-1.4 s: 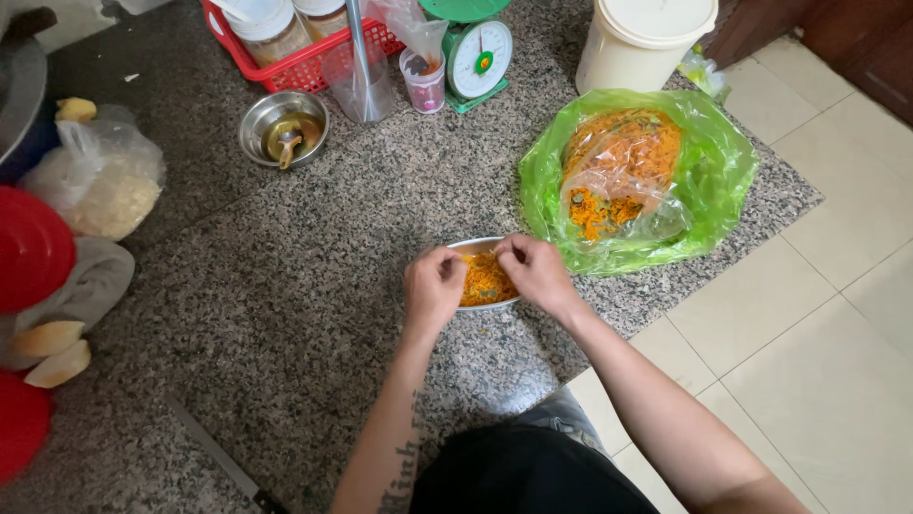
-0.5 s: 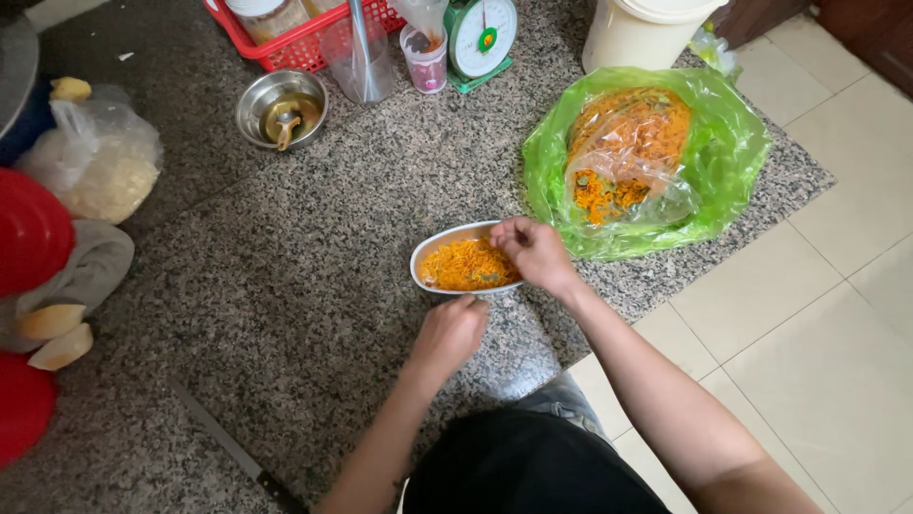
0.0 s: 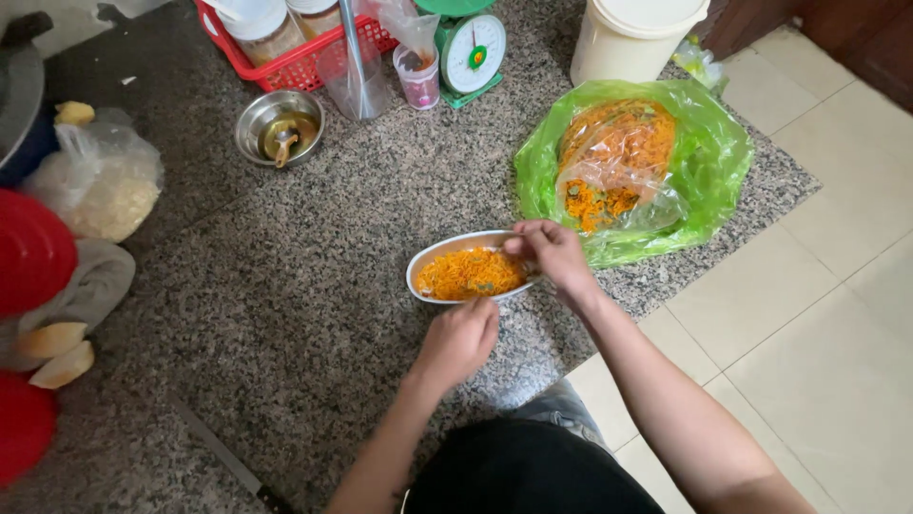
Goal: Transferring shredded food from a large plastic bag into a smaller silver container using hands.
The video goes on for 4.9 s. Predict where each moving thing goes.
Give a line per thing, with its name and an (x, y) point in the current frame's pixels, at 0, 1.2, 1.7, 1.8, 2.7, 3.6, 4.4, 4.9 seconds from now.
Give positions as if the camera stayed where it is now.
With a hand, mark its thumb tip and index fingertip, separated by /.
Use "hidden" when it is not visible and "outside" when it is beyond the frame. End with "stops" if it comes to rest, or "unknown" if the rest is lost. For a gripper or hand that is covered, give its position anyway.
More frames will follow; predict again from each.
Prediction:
handful of orange shredded food: hidden hidden hidden hidden hidden (604, 202) (506, 238) (490, 258)
left hand: (493, 320)/(489, 319) (456, 265)/(458, 262) (457, 267)/(460, 263) (456, 268)/(460, 264) (453, 266)/(457, 262) (462, 265)/(463, 260) (494, 242)/(491, 229) (470, 261)/(473, 256)
right hand: (527, 227)/(513, 230) (577, 214)/(569, 198) (605, 202)/(610, 199) (608, 205)/(610, 200) (582, 204)/(581, 202) (620, 190)/(608, 188) (510, 233)/(508, 224) (481, 257)/(476, 246)

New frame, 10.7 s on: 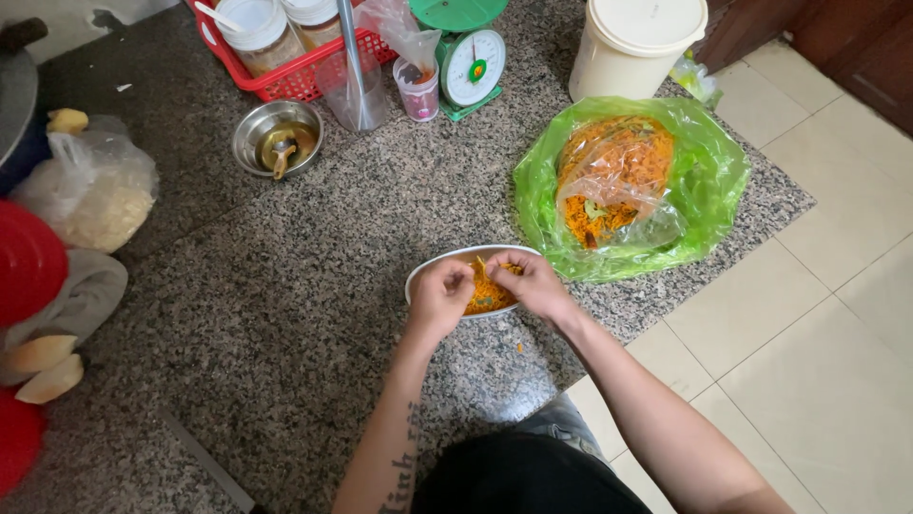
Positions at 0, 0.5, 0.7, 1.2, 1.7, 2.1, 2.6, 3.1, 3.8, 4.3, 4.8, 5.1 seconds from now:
handful of orange shredded food: (498, 268) (497, 267) (516, 266) (519, 264) (534, 262) (531, 262) (498, 282) (499, 273) (501, 266) (499, 269) (495, 272) (518, 266)
left hand: (473, 283)/(474, 277) (470, 279)/(471, 277) (456, 274)/(457, 274) (448, 277)/(449, 274) (519, 347)/(516, 345) (521, 309)/(515, 312) (483, 280)/(481, 275) (477, 273)/(478, 266) (472, 275)/(472, 276) (476, 278)/(475, 271) (473, 284)/(469, 283) (459, 280)/(461, 279)
right hand: (490, 273)/(484, 272) (493, 272)/(489, 275) (501, 270)/(496, 272) (497, 267)/(493, 267) (535, 235)/(515, 245) (541, 238)/(518, 244) (495, 261)/(483, 256) (481, 279)/(479, 272) (496, 265)/(491, 264) (482, 279)/(480, 275) (479, 284)/(479, 281) (498, 273)/(493, 272)

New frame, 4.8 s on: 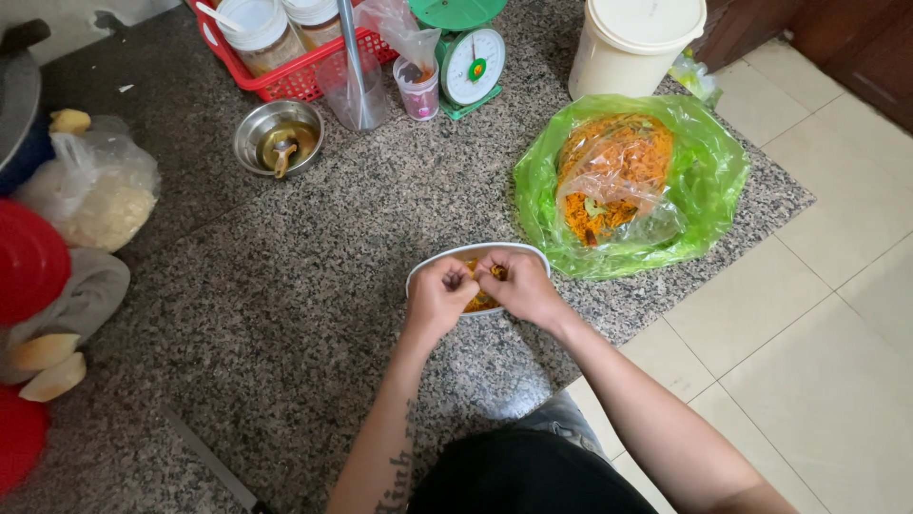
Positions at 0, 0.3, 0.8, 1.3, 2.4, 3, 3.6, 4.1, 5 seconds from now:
handful of orange shredded food: (494, 271) (517, 265) (498, 271) (494, 269) (487, 279) (488, 273) (489, 271) (497, 267) (487, 274)
right hand: (478, 283)/(477, 280) (497, 272)/(492, 271) (481, 280)/(477, 276) (485, 274)/(482, 278) (492, 260)/(483, 261) (489, 263)/(482, 266) (490, 269)/(486, 268) (489, 267)/(483, 266) (487, 274)/(482, 277)

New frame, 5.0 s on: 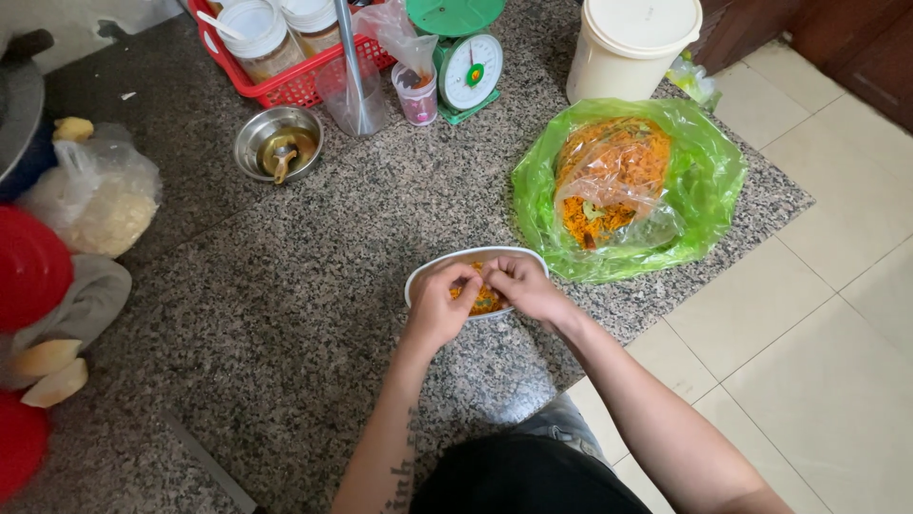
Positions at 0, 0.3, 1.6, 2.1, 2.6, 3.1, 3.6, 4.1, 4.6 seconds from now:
handful of orange shredded food: (486, 277) (504, 270) (495, 273) (489, 274) (488, 275) (488, 277) (487, 281) (515, 270) (513, 266)
left hand: (477, 284)/(477, 283) (459, 274)/(460, 269) (472, 279)/(471, 272) (470, 279)/(469, 275) (466, 281)/(465, 280) (469, 285)/(470, 282) (473, 288)/(469, 289) (446, 277)/(451, 273) (456, 287)/(461, 281)

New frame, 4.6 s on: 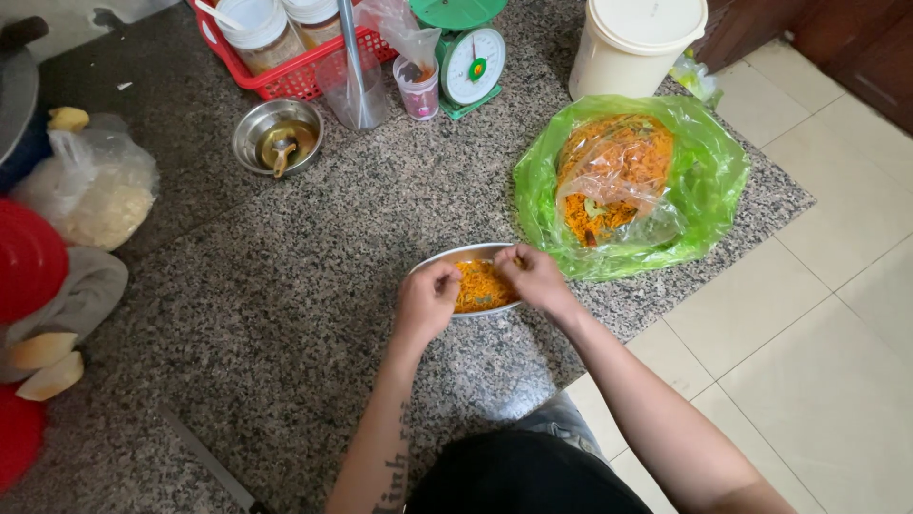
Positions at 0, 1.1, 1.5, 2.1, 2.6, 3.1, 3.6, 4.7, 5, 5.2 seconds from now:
handful of orange shredded food: (514, 263) (483, 280) (484, 277) (491, 271) (493, 270) (513, 264) (495, 271) (481, 270) (481, 276) (483, 268)
left hand: (456, 283)/(461, 278) (469, 269)/(471, 269) (466, 265)/(470, 258) (464, 265)/(469, 252) (470, 275)/(470, 270) (450, 276)/(454, 275) (477, 278)/(475, 263) (471, 274)/(469, 270) (472, 270)/(472, 268) (463, 271)/(462, 273)
right hand: (496, 268)/(494, 267) (480, 268)/(479, 273) (484, 269)/(482, 280) (476, 280)/(473, 276) (476, 279)/(476, 276) (498, 267)/(492, 270) (505, 247)/(483, 255) (481, 265)/(477, 260) (482, 268)/(479, 266) (489, 261)/(485, 260)

